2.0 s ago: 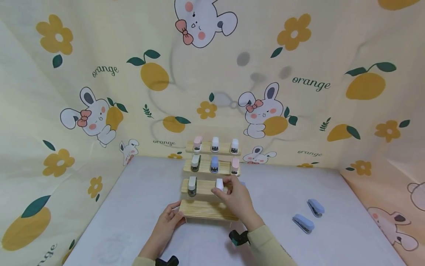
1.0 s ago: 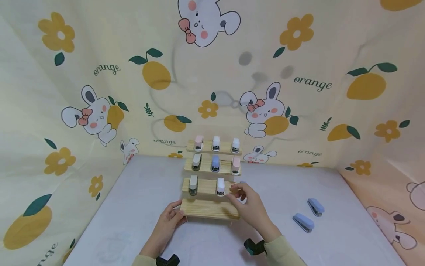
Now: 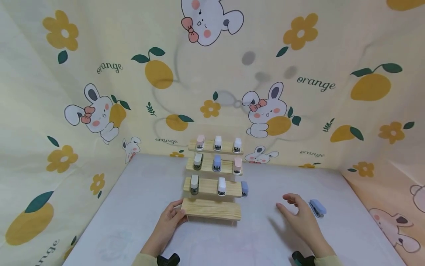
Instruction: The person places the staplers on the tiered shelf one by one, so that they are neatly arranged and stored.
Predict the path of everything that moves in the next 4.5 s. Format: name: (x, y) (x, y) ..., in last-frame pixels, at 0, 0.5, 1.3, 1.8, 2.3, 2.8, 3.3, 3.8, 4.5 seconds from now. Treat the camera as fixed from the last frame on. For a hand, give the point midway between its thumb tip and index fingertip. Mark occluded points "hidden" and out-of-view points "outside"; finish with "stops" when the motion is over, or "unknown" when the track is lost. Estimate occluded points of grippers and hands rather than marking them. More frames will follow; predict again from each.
blue mini stapler: hidden hidden (302, 219) (301, 221) (298, 224) (288, 220) (266, 197) (245, 187) (238, 185)
right hand: (284, 199) (298, 202) (298, 210) (297, 213) (298, 218) (289, 212) (268, 194) (248, 184) (241, 182)

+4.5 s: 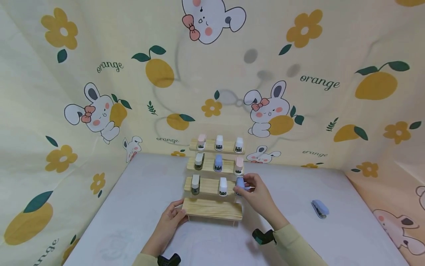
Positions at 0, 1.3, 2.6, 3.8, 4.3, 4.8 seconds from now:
right hand: (243, 183) (275, 190) (292, 197) (306, 198) (318, 197) (317, 203)

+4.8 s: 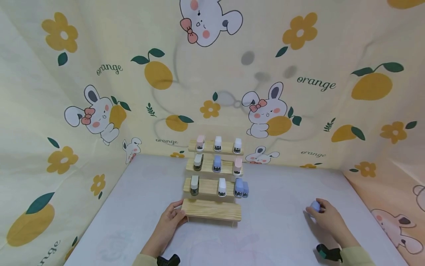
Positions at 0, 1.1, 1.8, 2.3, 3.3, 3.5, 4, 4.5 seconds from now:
blue mini stapler: (315, 208) (264, 208) (226, 212) (204, 208) (193, 205) stops
right hand: (315, 203) (267, 206) (228, 210) (206, 207) (197, 207) (199, 208) (226, 218) (251, 204)

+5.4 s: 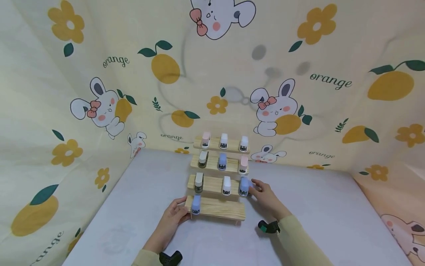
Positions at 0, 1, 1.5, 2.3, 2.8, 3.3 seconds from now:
blue mini stapler: (250, 186) (250, 188) (253, 192) (259, 199) (248, 207) (229, 211)
right hand: (254, 183) (251, 184) (254, 193) (263, 196) (251, 205) (230, 209)

